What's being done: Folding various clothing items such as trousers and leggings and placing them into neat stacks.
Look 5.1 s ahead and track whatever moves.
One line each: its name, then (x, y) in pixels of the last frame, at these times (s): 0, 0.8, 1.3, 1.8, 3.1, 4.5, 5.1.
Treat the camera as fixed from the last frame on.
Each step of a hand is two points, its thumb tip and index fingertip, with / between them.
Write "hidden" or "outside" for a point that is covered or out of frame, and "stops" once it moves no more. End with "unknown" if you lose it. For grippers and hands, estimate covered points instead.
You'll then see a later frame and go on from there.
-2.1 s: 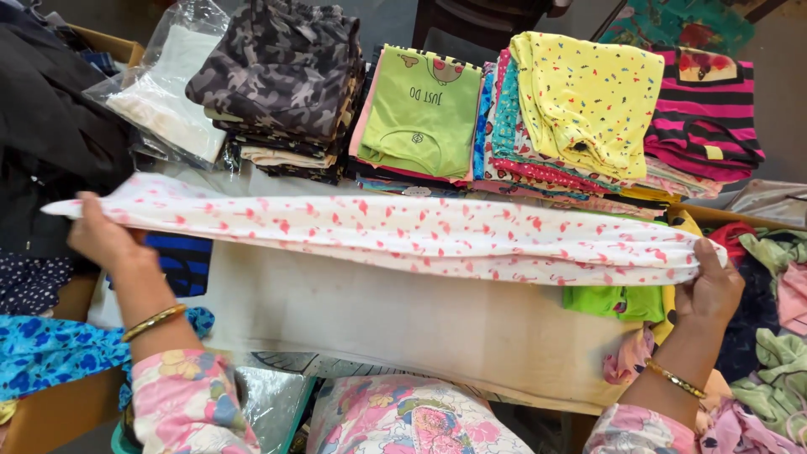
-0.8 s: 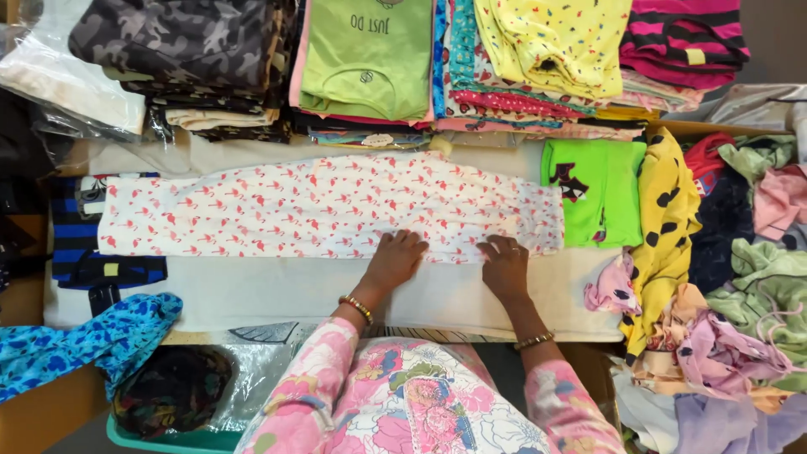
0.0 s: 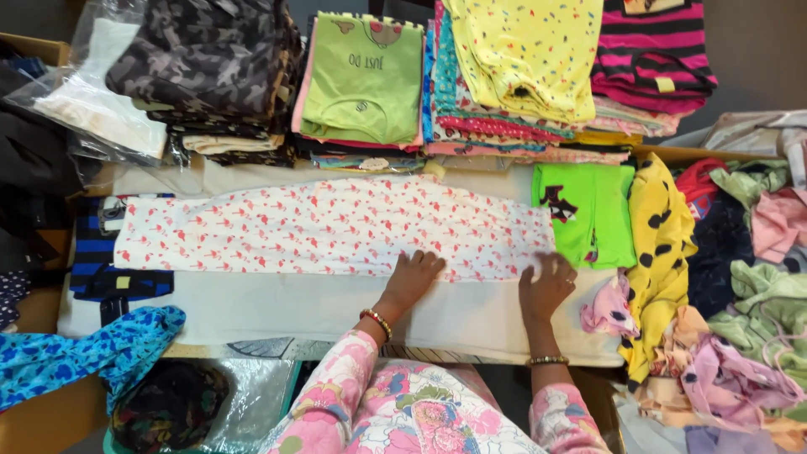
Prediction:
white trousers with pink print: (343, 230) (352, 222) (352, 244) (357, 236) (368, 237) (411, 232) (423, 234)
left hand: (430, 275)/(439, 263) (443, 296)/(452, 278) (342, 282)/(335, 260) (221, 274)/(199, 258) (262, 232)/(251, 231) (324, 280)/(324, 269) (365, 265)/(361, 244)
right hand: (529, 268)/(534, 256) (455, 250)/(461, 224) (416, 251)/(426, 222) (460, 228)/(480, 201) (418, 258)/(425, 235) (430, 236)/(452, 218) (453, 243)/(465, 237)

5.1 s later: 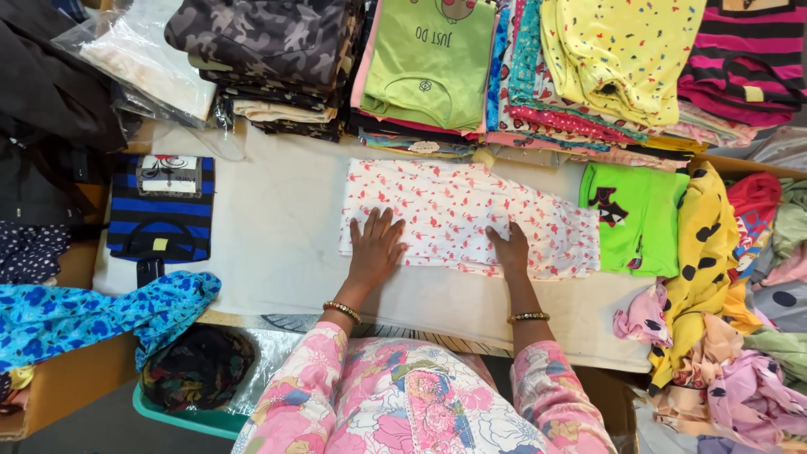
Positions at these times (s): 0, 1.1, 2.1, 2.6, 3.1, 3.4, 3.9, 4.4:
white trousers with pink print: (464, 217) (461, 216) (426, 228) stops
left hand: (403, 243)/(401, 221) (367, 219)/(365, 207) (393, 238)/(394, 211) (414, 221)/(415, 196) (367, 206)/(357, 178) (369, 204)/(358, 175) (373, 246)/(368, 218) (337, 232)/(309, 213)
right hand: (490, 228)/(501, 222) (529, 236)/(547, 232) (415, 257)/(421, 226) (418, 231)/(424, 202) (481, 216)/(497, 193) (482, 216)/(498, 192) (470, 257)/(484, 232) (500, 258)/(516, 233)

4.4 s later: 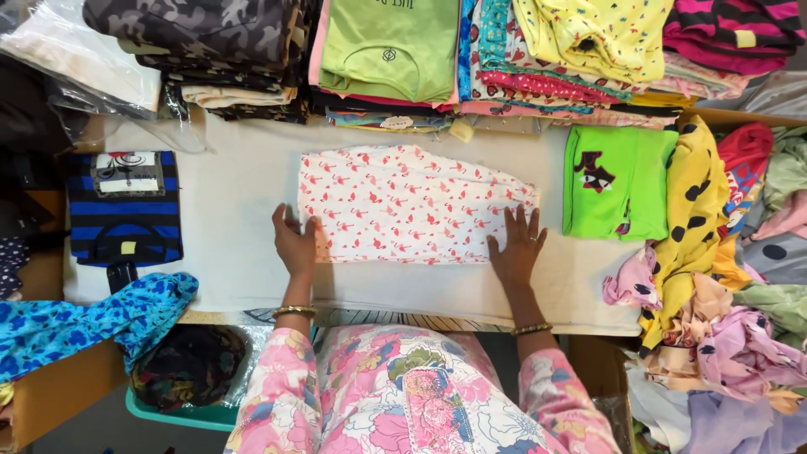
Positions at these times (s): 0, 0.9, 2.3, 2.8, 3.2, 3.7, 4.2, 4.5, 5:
white trousers with pink print: (414, 207) (469, 205) (433, 213) (413, 220) (404, 223) stops
left hand: (317, 219)/(286, 201) (468, 269)/(482, 244) (370, 231)/(387, 229) (374, 237)/(354, 210) (416, 257)/(417, 231) (421, 266)/(422, 234) (416, 250)/(418, 221) (404, 222)/(405, 194) (402, 218)/(391, 185)
right hand: (490, 235)/(506, 209) (509, 220)/(512, 213) (422, 286)/(426, 258) (467, 253)/(484, 226) (458, 194)/(455, 183) (455, 154)/(455, 154) (434, 182)/(434, 167) (419, 209)/(428, 179) (418, 211)/(430, 180)

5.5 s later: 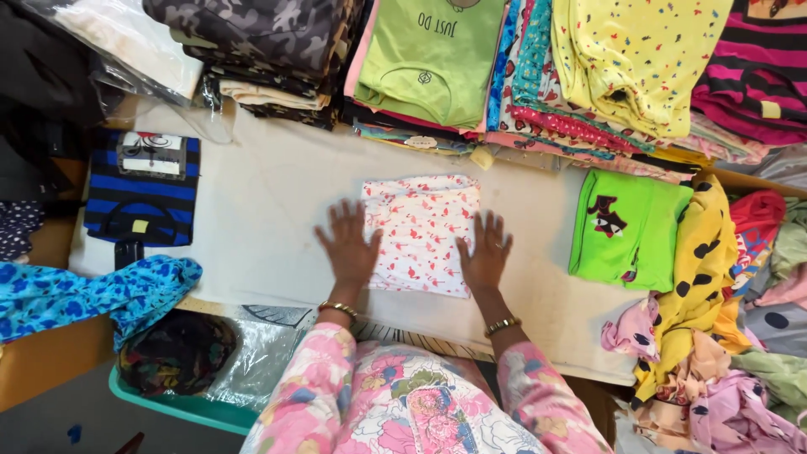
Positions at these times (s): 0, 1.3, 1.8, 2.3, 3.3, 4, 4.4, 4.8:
white trousers with pink print: (420, 233) outside (664, 13) (644, 27) (620, 50) stops
left hand: (379, 231)/(359, 205) (663, 49)/outside (596, 11)/outside (657, 54)/outside (508, 119)/(501, 58) (230, 319)/(211, 299) (99, 321)/(103, 321) (56, 292)/(63, 283)
right hand: (457, 240)/(477, 215) outside (702, 70)/(745, 32) (629, 52)/outside (656, 48)/(705, 3) (471, 255)/(477, 222) (454, 274)/(458, 244) (436, 305)/(438, 272)

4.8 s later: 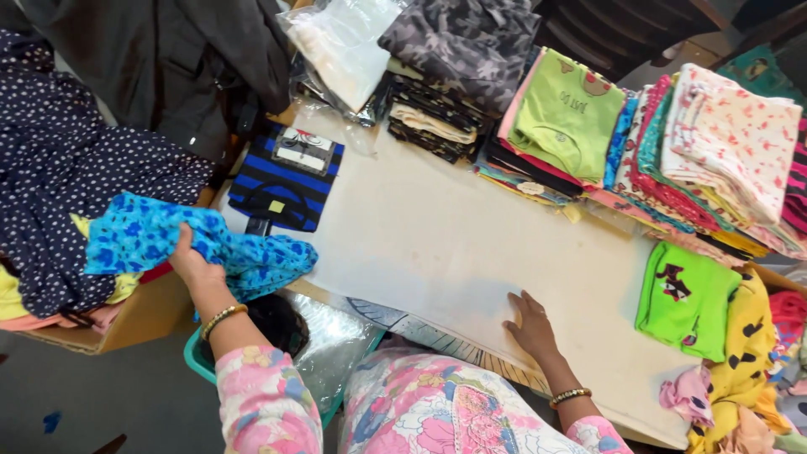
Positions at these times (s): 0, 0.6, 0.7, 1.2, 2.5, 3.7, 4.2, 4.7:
blue floral trousers: (195, 242) (627, 246) (707, 246) (515, 199) (548, 264) (440, 238) (431, 228) (446, 224)
left hand: (184, 223)/(183, 219) (663, 297)/(678, 253) outside outside (419, 201)/(424, 198) (326, 220)/(328, 207) (572, 274)/(582, 271) (582, 287)/(583, 276)
right hand: (505, 323)/(511, 293) (441, 285)/(456, 239) (456, 276)/(475, 240) (689, 320)/(703, 302) (786, 321)/(798, 320) (558, 365)/(558, 350) (542, 365)/(544, 344) (579, 334)/(592, 325)

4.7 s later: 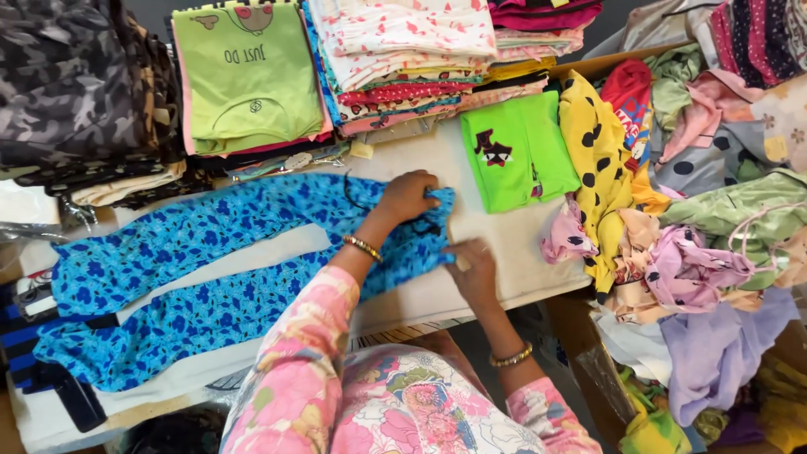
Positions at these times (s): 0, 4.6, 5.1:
blue floral trousers: (258, 259) (438, 225) (426, 220)
left hand: (434, 208)/(429, 196) (240, 301)/(239, 292) (189, 286)/(184, 286)

